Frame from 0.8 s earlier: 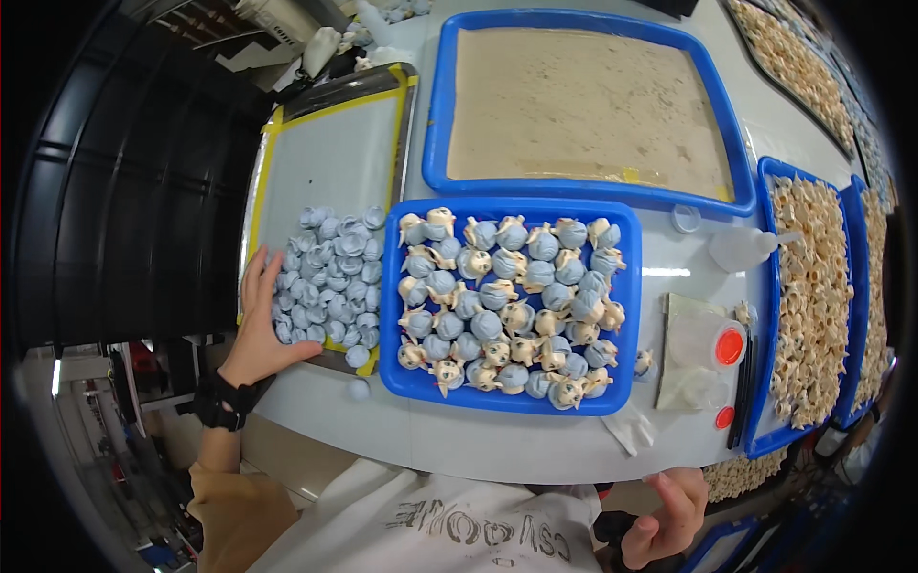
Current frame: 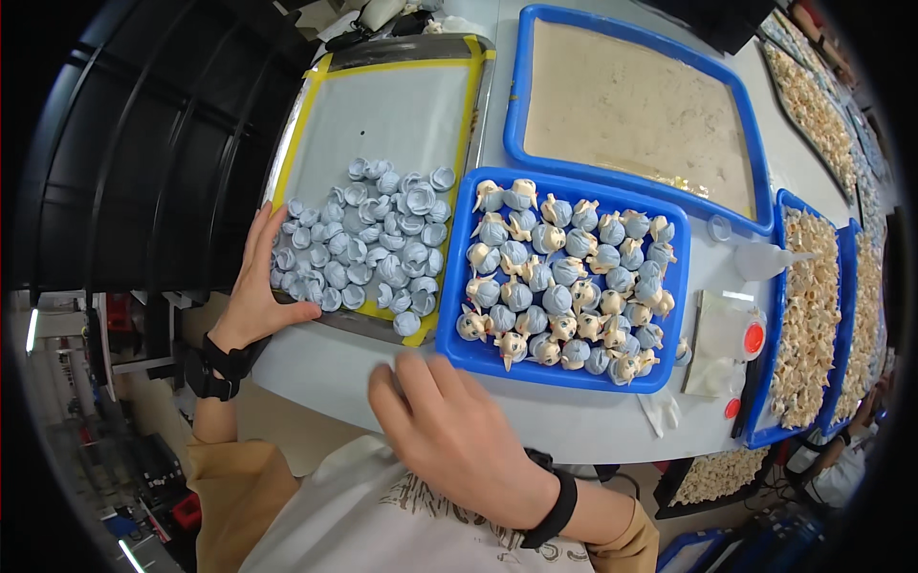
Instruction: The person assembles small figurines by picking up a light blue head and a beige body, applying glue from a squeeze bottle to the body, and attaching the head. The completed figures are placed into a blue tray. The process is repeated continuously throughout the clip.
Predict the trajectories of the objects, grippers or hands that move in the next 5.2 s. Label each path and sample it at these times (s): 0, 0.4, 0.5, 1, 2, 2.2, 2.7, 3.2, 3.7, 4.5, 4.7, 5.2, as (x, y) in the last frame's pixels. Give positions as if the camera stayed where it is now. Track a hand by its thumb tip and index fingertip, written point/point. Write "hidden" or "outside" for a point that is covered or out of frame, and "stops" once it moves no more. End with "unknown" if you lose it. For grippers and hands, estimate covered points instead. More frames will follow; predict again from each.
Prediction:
handful of light blue figurine hair pieces: hidden hidden hidden (302, 250) (252, 248) (433, 400) (590, 410) (604, 422) (626, 432) (605, 430) (612, 434) (615, 415)
beige figurine part: hidden hidden hidden hidden hidden hidden hidden hidden (693, 477) (647, 452) (642, 458) (704, 463)
left hand: (322, 310)/(286, 210) (336, 305)/(298, 217) (337, 299)/(302, 218) (320, 267)/(305, 226) (268, 238)/(271, 230) (398, 329)/(453, 365) (586, 356)/(608, 381) (607, 448)/(622, 438) (651, 445)/(642, 451) (603, 462)/(623, 425) (610, 467)/(628, 427) (614, 445)/(622, 400)
right hand: (412, 412)/(401, 380) (414, 405)/(400, 354) (419, 415)/(409, 368) (462, 426)/(459, 389) (505, 438)/(508, 406) (457, 491)/(451, 470) (608, 449)/(618, 423) (770, 422)/(781, 408) (668, 509)/(707, 481) (644, 484)/(650, 466) (637, 487)/(651, 467) (677, 476)/(719, 454)

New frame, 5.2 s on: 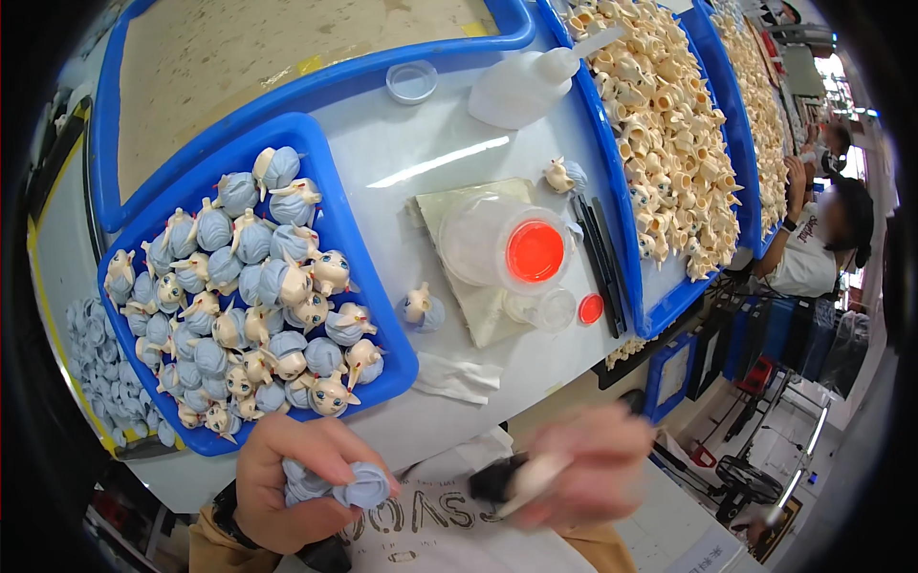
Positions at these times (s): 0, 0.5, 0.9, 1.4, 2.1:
handful of light blue figurine hair pieces: (333, 484) (313, 484) (306, 484) (336, 483) (341, 488)
beige figurine part: (532, 481) (572, 327) (561, 326) (594, 350) (414, 499)
left hand: (353, 519)/(332, 462) (308, 502)/(311, 446) (301, 504)/(311, 445) (360, 524)/(358, 458) (392, 522)/(387, 466)
right hand: (497, 503)/(549, 473) (557, 343)/(590, 309) (567, 341)/(570, 295) (561, 376)/(607, 357) (406, 524)/(420, 491)

